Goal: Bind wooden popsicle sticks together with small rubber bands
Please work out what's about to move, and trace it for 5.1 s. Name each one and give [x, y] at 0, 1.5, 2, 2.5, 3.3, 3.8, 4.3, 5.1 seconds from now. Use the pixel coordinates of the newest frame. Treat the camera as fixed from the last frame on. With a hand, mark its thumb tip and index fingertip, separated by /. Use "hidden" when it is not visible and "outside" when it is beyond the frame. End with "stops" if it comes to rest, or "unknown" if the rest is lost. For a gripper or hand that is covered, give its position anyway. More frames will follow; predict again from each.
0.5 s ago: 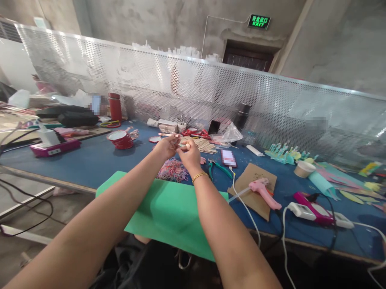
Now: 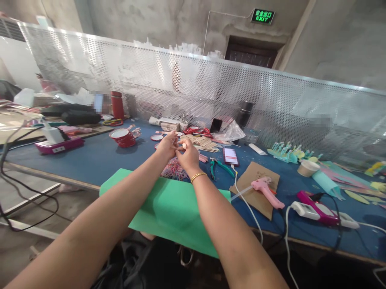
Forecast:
bundle of wooden popsicle sticks: [182, 144] [192, 144] stops
left hand: [175, 131]/[176, 132] [176, 131]/[179, 131] [178, 133]/[182, 133] [182, 137]/[183, 137] [182, 148]/[182, 148] [186, 144]/[183, 146] [190, 146]/[186, 146] [187, 149]/[183, 148]
right hand: [178, 150]/[179, 144] [192, 146]/[192, 138] [191, 147]/[191, 139] [192, 146]/[192, 139] [192, 145]/[191, 139] [192, 146]/[192, 138] [191, 146]/[191, 139] [190, 143]/[192, 139]

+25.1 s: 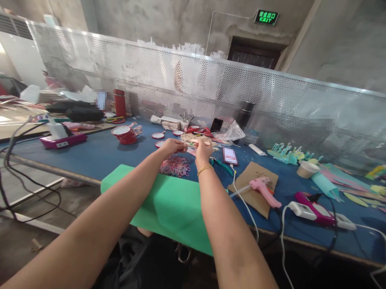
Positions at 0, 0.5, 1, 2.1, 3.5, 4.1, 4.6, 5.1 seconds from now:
right hand: [199, 140]/[199, 142] [197, 139]/[197, 141] [198, 140]/[198, 141] [200, 140]/[199, 142] [190, 145]/[194, 139] stops

